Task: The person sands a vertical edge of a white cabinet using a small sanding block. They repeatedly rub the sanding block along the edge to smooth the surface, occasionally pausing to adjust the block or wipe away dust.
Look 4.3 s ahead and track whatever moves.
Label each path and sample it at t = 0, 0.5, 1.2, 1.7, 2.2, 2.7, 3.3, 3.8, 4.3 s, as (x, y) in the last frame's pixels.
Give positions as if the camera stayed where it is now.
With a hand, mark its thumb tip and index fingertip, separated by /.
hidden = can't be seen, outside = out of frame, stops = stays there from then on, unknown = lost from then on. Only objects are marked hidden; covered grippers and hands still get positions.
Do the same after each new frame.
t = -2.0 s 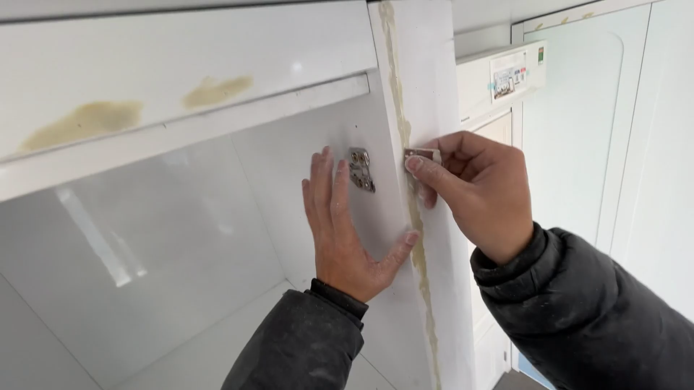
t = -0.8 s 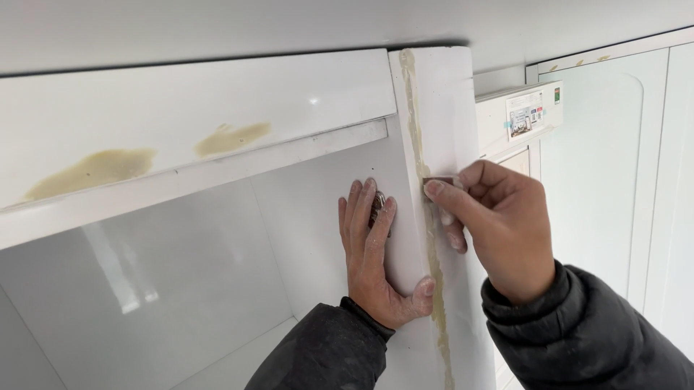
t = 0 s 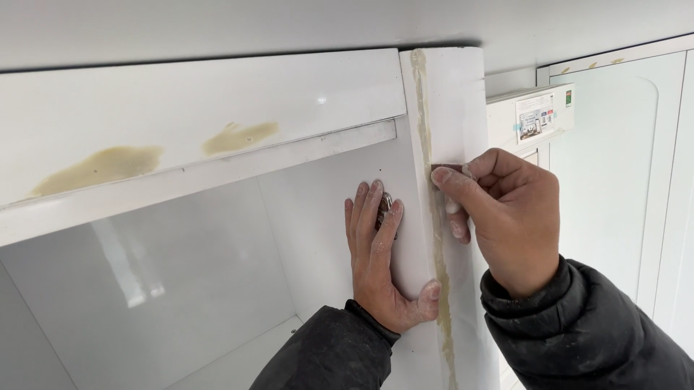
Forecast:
small folded brown sandpaper piece: (448, 170) (450, 176) (447, 196) (448, 197) (447, 199) (447, 188) (455, 158) (451, 164) (444, 169)
right hand: (440, 171)/(462, 198) (442, 179)/(466, 210) (437, 198)/(464, 226) (438, 200)/(465, 230) (438, 202)/(467, 227) (437, 189)/(464, 218) (449, 160)/(466, 191) (441, 165)/(464, 198) (433, 173)/(457, 205)

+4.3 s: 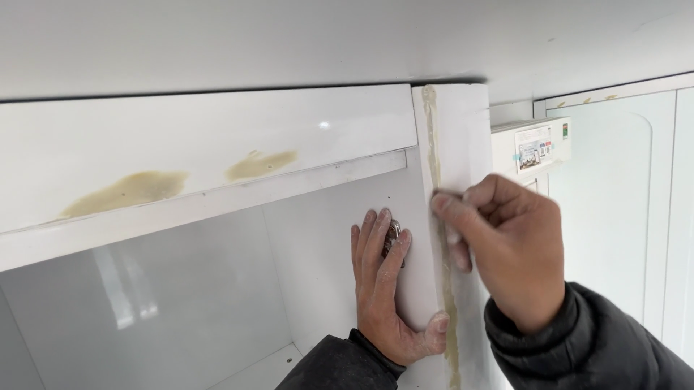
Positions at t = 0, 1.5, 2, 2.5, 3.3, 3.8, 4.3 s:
small folded brown sandpaper piece: (449, 195) (451, 188) (444, 214) (454, 198) (455, 202) (447, 237) (456, 224)
right hand: (438, 198)/(462, 230) (445, 193)/(464, 223) (435, 220)/(459, 240) (447, 200)/(467, 229) (445, 203)/(469, 235) (440, 240)/(467, 268) (448, 228)/(469, 252)

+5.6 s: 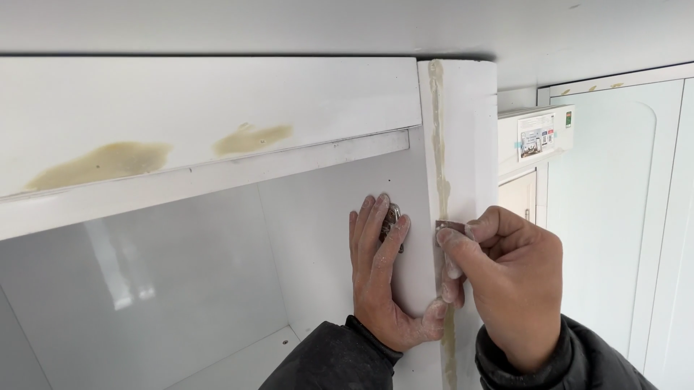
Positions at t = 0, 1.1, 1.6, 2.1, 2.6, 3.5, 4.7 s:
left hand: (440, 297)/(405, 221) (442, 303)/(405, 224) (445, 307)/(407, 225) (447, 311)/(406, 228) (443, 312)/(404, 231) (444, 314)/(405, 231) (436, 316)/(399, 233)
right hand: (444, 232)/(478, 260) (443, 228)/(476, 259) (443, 236)/(471, 262) (443, 237)/(464, 262) (461, 212)/(470, 227) (466, 257)/(450, 243) (470, 248)/(463, 228)

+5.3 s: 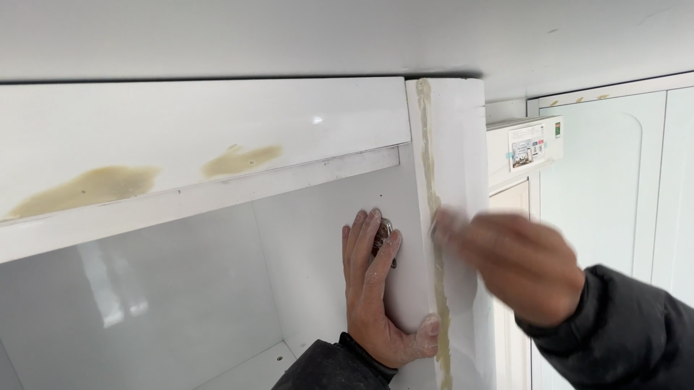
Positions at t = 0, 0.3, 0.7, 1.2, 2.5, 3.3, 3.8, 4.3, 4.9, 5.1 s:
small folded brown sandpaper piece: (436, 226) (430, 238) (430, 223) (428, 232) (429, 226) (544, 322) outside outside outside outside
left hand: (436, 314)/(397, 236) (436, 317)/(398, 237) (435, 314)/(397, 237) (437, 319)/(398, 239) (441, 321)/(400, 240) (479, 373)/(434, 313) outside outside outside outside
right hand: (465, 248)/(457, 235) (446, 242)/(441, 236) (463, 232)/(445, 228) (460, 242)/(440, 239) (470, 246)/(439, 236) (557, 340)/(553, 332) outside outside outside outside

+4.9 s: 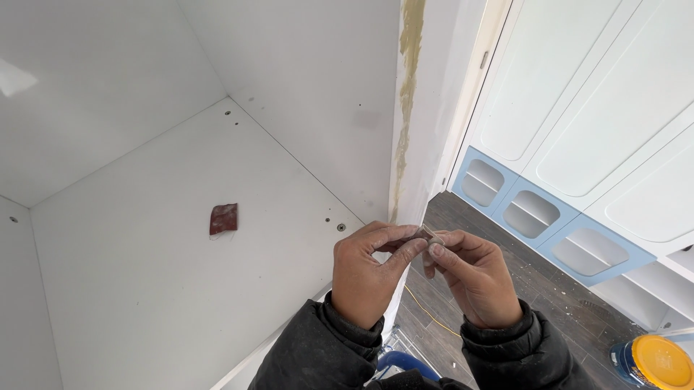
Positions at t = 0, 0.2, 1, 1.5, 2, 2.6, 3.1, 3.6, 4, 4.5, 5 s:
small folded brown sandpaper piece: (425, 236) (428, 239) (434, 245) (504, 97) outside outside outside outside outside outside outside
left hand: (422, 242)/(420, 230) (423, 243)/(425, 233) (429, 244)/(432, 246) (427, 133)/(350, 72) (394, 129)/(319, 47) (395, 130)/(321, 45) (394, 127)/(321, 44) (393, 130)/(321, 47) (396, 131)/(323, 47) (397, 133)/(324, 50) (394, 136)/(323, 52)
right hand: (434, 250)/(430, 251) (437, 249)/(431, 251) (434, 253)/(431, 243) (490, 94)/(497, 85) outside outside outside outside outside outside outside

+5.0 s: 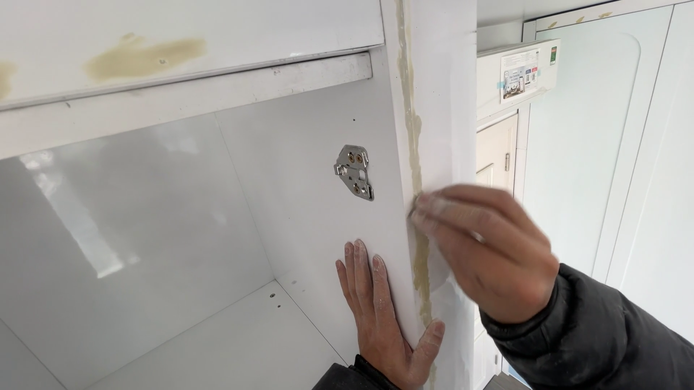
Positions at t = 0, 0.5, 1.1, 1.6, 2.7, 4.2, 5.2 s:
small folded brown sandpaper piece: (414, 209) (407, 223) (425, 198) (414, 220) (418, 206) (423, 241) (470, 228)
left hand: (436, 322)/(377, 260) (434, 325)/(377, 262) (434, 328)/(374, 265) (435, 328)/(375, 266) (436, 331)/(376, 270) (438, 331)/(384, 274) (465, 342)/(413, 261)
right hand: (416, 226)/(417, 216) (422, 232)/(417, 228) (430, 206)/(431, 200) (429, 231)/(424, 228) (422, 219)/(421, 210) (436, 255)/(424, 247) (487, 241)/(472, 235)

